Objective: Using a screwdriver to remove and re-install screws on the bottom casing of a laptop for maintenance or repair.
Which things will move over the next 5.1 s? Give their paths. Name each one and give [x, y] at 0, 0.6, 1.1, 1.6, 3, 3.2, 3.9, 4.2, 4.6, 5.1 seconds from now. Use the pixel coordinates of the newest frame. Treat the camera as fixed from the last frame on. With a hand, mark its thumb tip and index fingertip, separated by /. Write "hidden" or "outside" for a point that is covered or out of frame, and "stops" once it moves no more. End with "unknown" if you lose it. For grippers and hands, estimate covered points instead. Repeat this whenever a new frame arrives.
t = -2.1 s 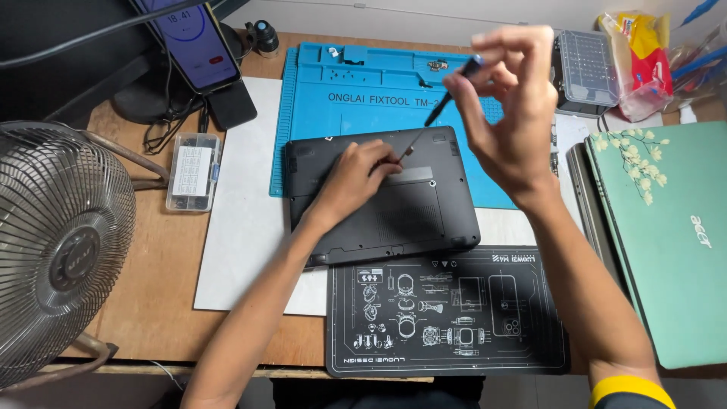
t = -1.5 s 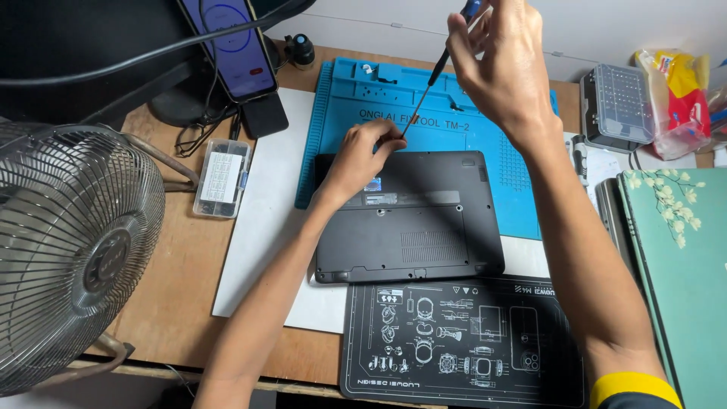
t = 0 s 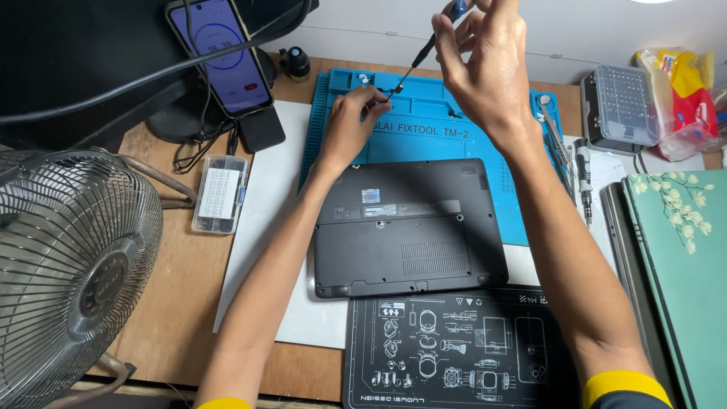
black precision screwdriver with blue cap: [423, 55] [423, 61] [422, 87] [408, 158] [400, 270] [395, 273] [395, 271] [398, 275] [396, 275] [417, 261]
tiny laptop screw: hidden hidden hidden hidden hidden hidden hidden hidden [382, 283] [385, 266]
left hand: [390, 104]/[388, 105] [386, 98]/[382, 102] [380, 100]/[381, 95] [355, 191]/[353, 169] [408, 295]/[400, 276] [403, 293]/[410, 286] [405, 295]/[419, 275] [411, 292]/[409, 274] [404, 310]/[398, 267] [384, 278]/[382, 276]
right hand: [436, 19]/outside [435, 25]/outside [441, 53]/outside [431, 134]/[460, 123] [389, 292]/[403, 280] [399, 277]/[403, 270] [396, 279]/[406, 267] [397, 282]/[409, 269] [398, 276]/[408, 261] [433, 259]/[460, 244]

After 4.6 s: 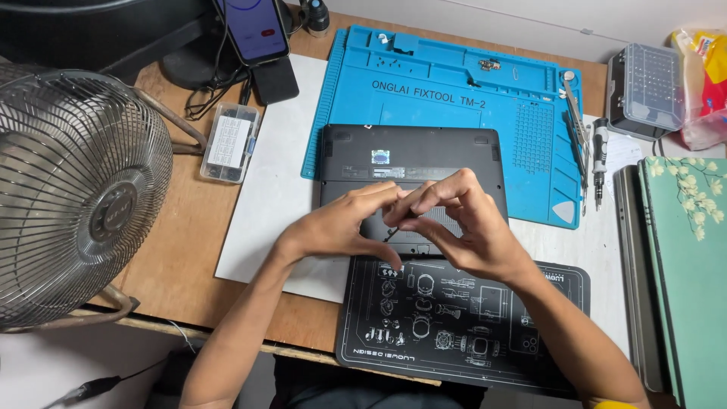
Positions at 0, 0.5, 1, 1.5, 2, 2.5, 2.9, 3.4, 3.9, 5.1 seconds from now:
black precision screwdriver with blue cap: [401, 225] [424, 209] [448, 173] [431, 188] [430, 183] [374, 237] [343, 251] [319, 245] [321, 240] [321, 250]
tiny laptop screw: [385, 241] [389, 227] [386, 172] hidden hidden hidden hidden hidden hidden hidden
left hand: [404, 267]/[403, 226] [386, 238]/[385, 237] [384, 165]/[383, 176] [392, 68]/[388, 68] [396, 64]/[395, 55] [354, 143]/[356, 126] [346, 140]/[350, 127] stops
right hand: [402, 227]/[415, 210] [441, 209]/[469, 192] [464, 158]/[493, 145] [430, 190]/[454, 169] [430, 189]/[454, 165] [385, 244]/[412, 231] [352, 258]/[370, 248] [322, 252]/[329, 240] [319, 247]/[332, 234] [319, 261]/[325, 250]

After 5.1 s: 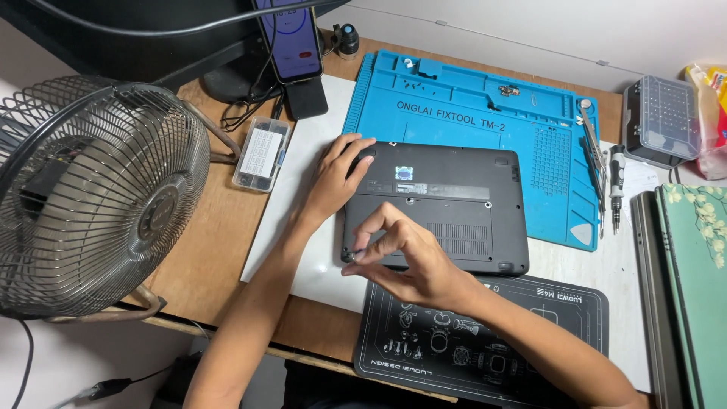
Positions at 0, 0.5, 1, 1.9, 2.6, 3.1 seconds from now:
black precision screwdriver with blue cap: [356, 257] [353, 256] [350, 247] [425, 149] [514, 119] [582, 120]
left hand: [369, 156]/[376, 139] [369, 156]/[376, 142] [369, 157]/[375, 142] [385, 172]/[386, 165] [382, 165]/[384, 165] [381, 163]/[382, 161]
right hand: [352, 268]/[360, 257] [355, 272]/[359, 259] [356, 256]/[356, 241] [451, 144]/[481, 124] [542, 106]/[580, 92] [604, 108]/[636, 97]

